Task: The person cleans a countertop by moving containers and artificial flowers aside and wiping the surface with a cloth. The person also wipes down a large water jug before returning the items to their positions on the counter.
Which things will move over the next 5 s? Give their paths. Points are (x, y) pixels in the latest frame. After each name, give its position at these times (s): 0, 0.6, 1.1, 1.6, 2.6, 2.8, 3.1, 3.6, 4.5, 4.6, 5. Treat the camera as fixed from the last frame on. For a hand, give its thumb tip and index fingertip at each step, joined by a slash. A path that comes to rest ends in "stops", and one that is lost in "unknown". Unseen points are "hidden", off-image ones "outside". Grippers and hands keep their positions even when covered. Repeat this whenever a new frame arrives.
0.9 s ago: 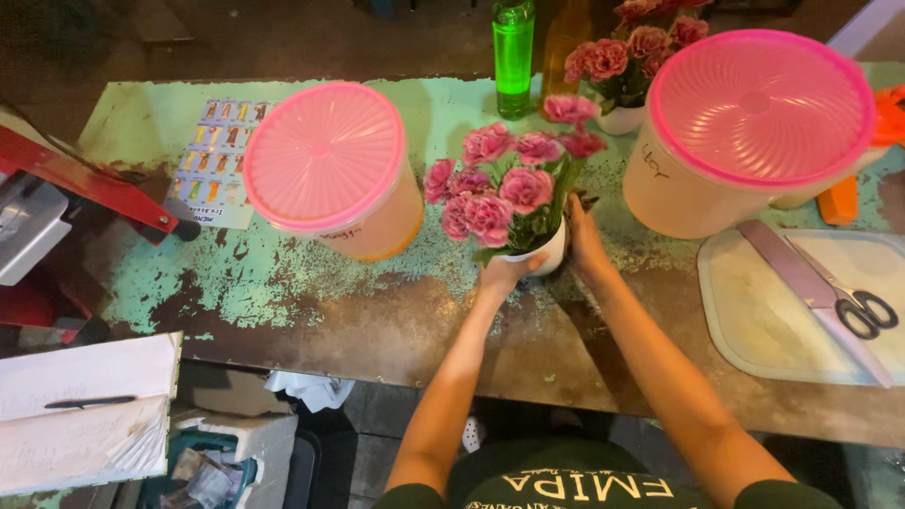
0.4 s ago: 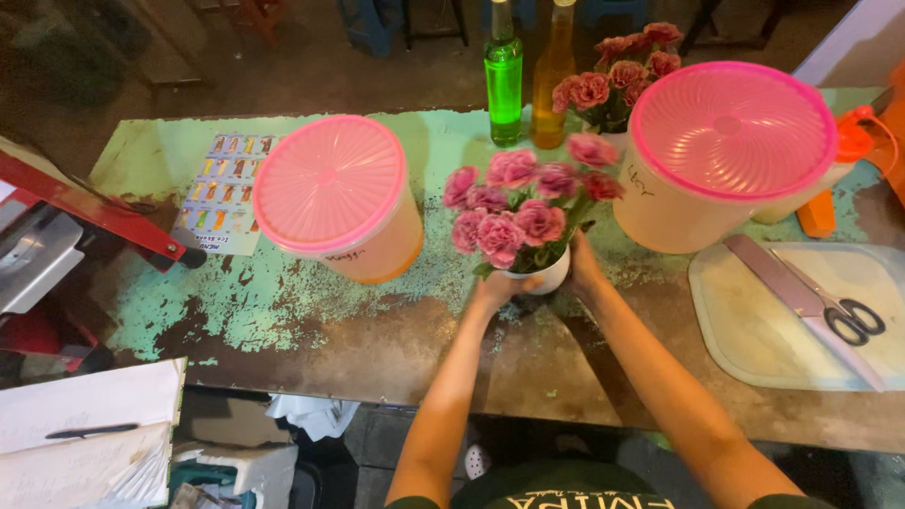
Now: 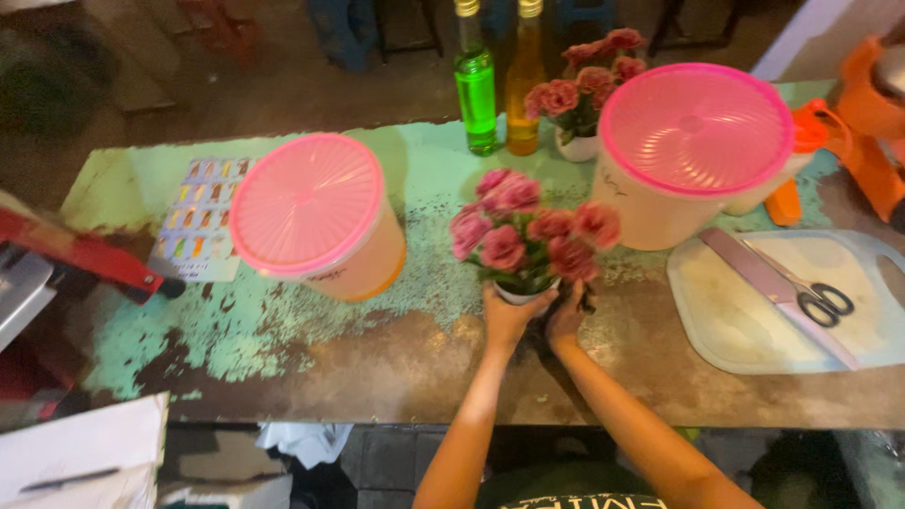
pink artificial flowers in white pot: (529, 240) (511, 257) (514, 262) (526, 277) (504, 241) (495, 260) (522, 243) (481, 256) (397, 106) (389, 101) (389, 101)
brown wiping cloth: (577, 297) (578, 278) (551, 341) (555, 326) (563, 292) (577, 264) (564, 256) (543, 242) (492, 289) (489, 289) (441, 248)
left hand: (547, 302)/(510, 265) (535, 295)/(512, 274) (532, 298)/(513, 273) (544, 311)/(519, 290) (533, 286)/(518, 273) (531, 287)/(511, 268) (528, 274)/(499, 256) (525, 285)/(505, 268) (437, 145)/(388, 143) (444, 161)/(387, 158) (342, 324)/(354, 316)
right hand: (573, 284)/(568, 269) (575, 288)/(571, 277) (571, 262)/(541, 262) (572, 321)/(568, 308) (554, 292)/(568, 280) (566, 272)/(574, 263) (558, 261)/(549, 254) (527, 255)/(520, 246) (487, 289)/(488, 274) (481, 291)/(482, 274) (455, 270)/(432, 243)

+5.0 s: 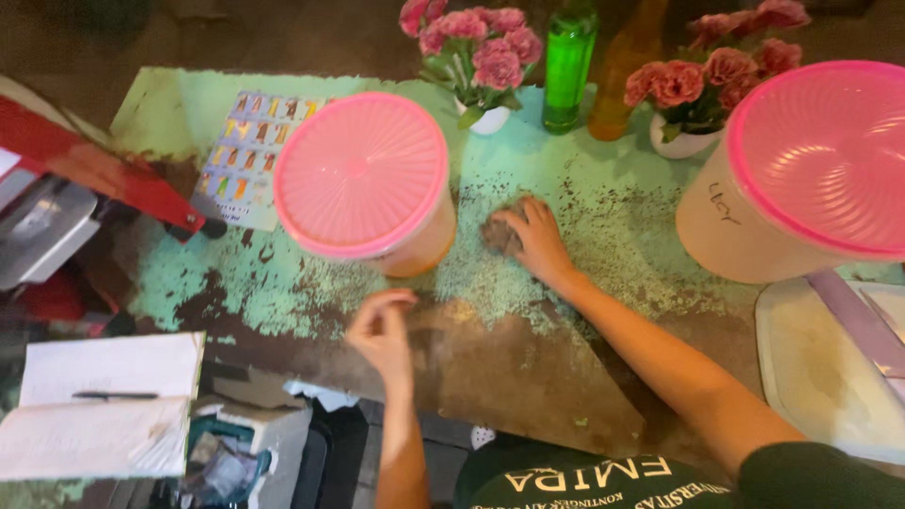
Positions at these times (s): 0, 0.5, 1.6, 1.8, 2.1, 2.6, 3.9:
brown wiping cloth: (505, 229) (606, 378) (459, 371) (624, 378) (563, 385) (614, 422) (816, 499)
pink-lidded container with orange juice: (371, 188) (397, 188) (489, 174) stops
left hand: (388, 302)/(402, 296) (334, 225)/(318, 200) (420, 304)/(405, 279) (440, 312)/(425, 283) (520, 351)/(510, 311) (521, 348)/(512, 314) (791, 411)/(788, 365)
right hand: (515, 256)/(496, 223) (616, 393)/(588, 351) (488, 391)/(461, 361) (636, 404)/(625, 361) (583, 421)/(577, 379) (636, 453)/(633, 406) (796, 500)/(825, 478)

